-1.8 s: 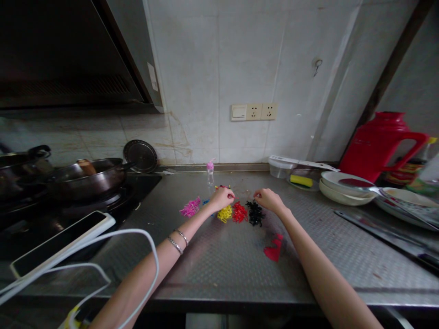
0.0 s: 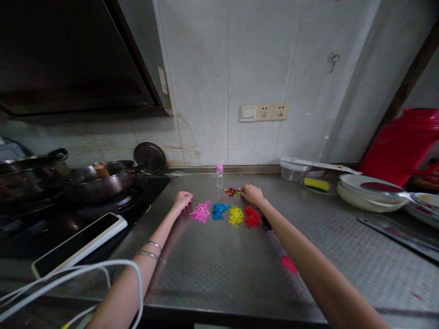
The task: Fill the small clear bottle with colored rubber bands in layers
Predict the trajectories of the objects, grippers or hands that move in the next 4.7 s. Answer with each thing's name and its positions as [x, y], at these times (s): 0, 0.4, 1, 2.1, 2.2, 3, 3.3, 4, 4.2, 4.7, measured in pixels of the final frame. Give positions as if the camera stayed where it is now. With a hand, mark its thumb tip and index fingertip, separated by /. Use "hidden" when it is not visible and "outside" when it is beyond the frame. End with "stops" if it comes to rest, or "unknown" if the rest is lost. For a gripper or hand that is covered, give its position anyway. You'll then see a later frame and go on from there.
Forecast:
pink rubber band: hidden hidden hidden hidden hidden hidden hidden [225, 191] [223, 192] [203, 199]
left hand: [192, 197]/[194, 197] [192, 197]/[194, 198] [192, 197]/[194, 198] [192, 198]/[194, 199] [192, 198]/[194, 199] [198, 195]/[200, 193] [219, 193]/[221, 192] [225, 194]/[226, 195] [222, 192]/[223, 193] [201, 199]/[202, 200]
right hand: [243, 193]/[243, 194] [245, 191]/[244, 192] [240, 200]/[239, 201] [239, 201]/[236, 199] [237, 200]/[234, 198] [246, 189]/[242, 187] [254, 189]/[250, 187] [254, 192]/[250, 190] stops

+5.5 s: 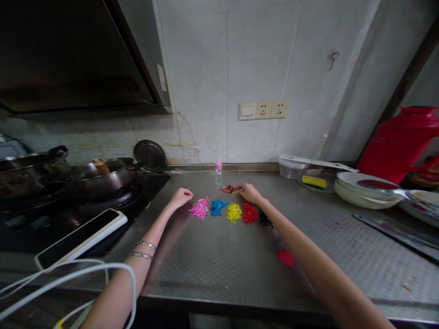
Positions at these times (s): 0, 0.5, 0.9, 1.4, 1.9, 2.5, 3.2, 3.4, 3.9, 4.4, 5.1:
pink rubber band: hidden hidden hidden hidden hidden hidden hidden hidden hidden [226, 187] [239, 190]
left hand: [193, 197]/[194, 198] [193, 197]/[195, 197] [195, 198]/[197, 198] [204, 200]/[207, 198] [233, 198]/[237, 197] [257, 190]/[260, 191] [225, 192]/[225, 191] [221, 191]/[223, 189] [220, 189]/[222, 190] [226, 188]/[225, 191] [238, 194]/[241, 192]
right hand: [241, 192]/[236, 189] [237, 191]/[233, 187] [240, 199]/[232, 192] [255, 193]/[250, 184] [257, 192]/[252, 185] [258, 194]/[253, 190] [262, 193]/[257, 189] [261, 193]/[257, 191] stops

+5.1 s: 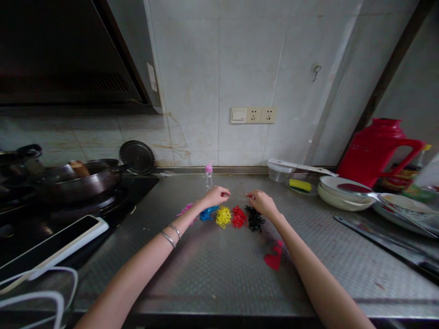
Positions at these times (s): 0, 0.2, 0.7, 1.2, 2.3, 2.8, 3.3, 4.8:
pink rubber band: [229, 194] [211, 183] [195, 183] [193, 194] [194, 196] hidden hidden hidden
black rubber band: hidden hidden hidden hidden [229, 190] [228, 189] [247, 200] hidden
left hand: [228, 198]/[231, 196] [211, 184]/[213, 183] [194, 184]/[196, 182] [194, 194]/[194, 195] [195, 194]/[194, 196] [194, 194]/[194, 196] [194, 195]/[194, 196] [216, 195]/[215, 196]
right hand: [252, 199]/[247, 197] [250, 199]/[245, 198] [238, 196]/[235, 193] [230, 192]/[229, 192] [232, 192]/[229, 189] [233, 190]/[229, 187] [252, 203]/[246, 201] [255, 202]/[251, 203]

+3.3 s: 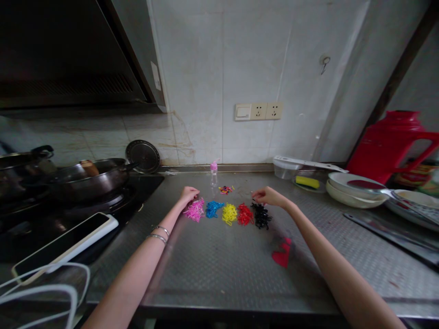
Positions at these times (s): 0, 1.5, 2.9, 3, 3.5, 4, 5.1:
left hand: [199, 192]/[199, 193] [221, 192]/[220, 194] [195, 194]/[197, 194] [195, 194]/[197, 194] [194, 195]/[197, 195] [193, 195]/[197, 194] [214, 193]/[215, 191]
right hand: [258, 200]/[251, 198] [261, 199]/[257, 200] [237, 189]/[234, 186] [234, 188]/[232, 185] [234, 188]/[231, 184] [235, 194]/[228, 190] [250, 192]/[246, 189]

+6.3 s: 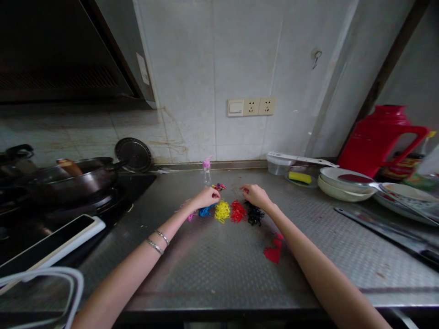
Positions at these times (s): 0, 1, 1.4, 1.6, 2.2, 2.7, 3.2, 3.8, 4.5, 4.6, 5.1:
yellow rubber band: hidden hidden hidden hidden hidden [215, 187] [220, 193] [221, 199] hidden hidden hidden
left hand: [219, 199]/[222, 200] [194, 186]/[196, 189] [191, 184]/[194, 189] [191, 185]/[194, 189] [193, 186]/[194, 190] [211, 190]/[214, 185] [217, 198]/[221, 195] [220, 200]/[222, 201] [214, 195]/[215, 195] [206, 193]/[208, 194] [189, 198]/[190, 196]
right hand: [245, 192]/[241, 190] [236, 189]/[233, 187] [226, 188]/[224, 182] [226, 186]/[224, 181] [231, 186]/[230, 181] [229, 186]/[228, 180] [242, 197]/[237, 196] [243, 197]/[238, 196] stops

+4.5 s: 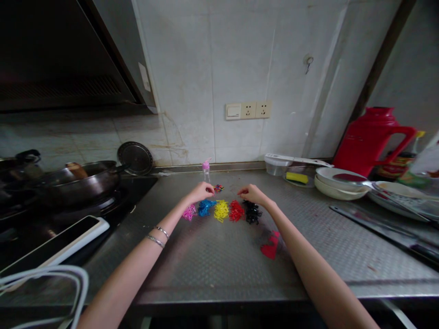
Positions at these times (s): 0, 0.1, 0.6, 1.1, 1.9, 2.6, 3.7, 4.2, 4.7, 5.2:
blue rubber band: hidden hidden hidden hidden [214, 188] [218, 187] [208, 196] hidden hidden hidden
left hand: [213, 195]/[214, 196] [205, 194]/[207, 194] [189, 198]/[190, 197] [185, 195]/[186, 194] [181, 197]/[185, 196] [181, 196]/[185, 196] [182, 195]/[185, 196] [182, 196]/[185, 196] [183, 196]/[186, 195] [208, 192]/[209, 189]
right hand: [242, 196]/[237, 195] [242, 196]/[238, 195] [242, 195]/[237, 194] [236, 192]/[231, 191] [217, 190]/[218, 189] [220, 187]/[220, 188] [210, 197]/[209, 197] [252, 191]/[251, 192] [264, 196]/[263, 197] [263, 197]/[262, 198]

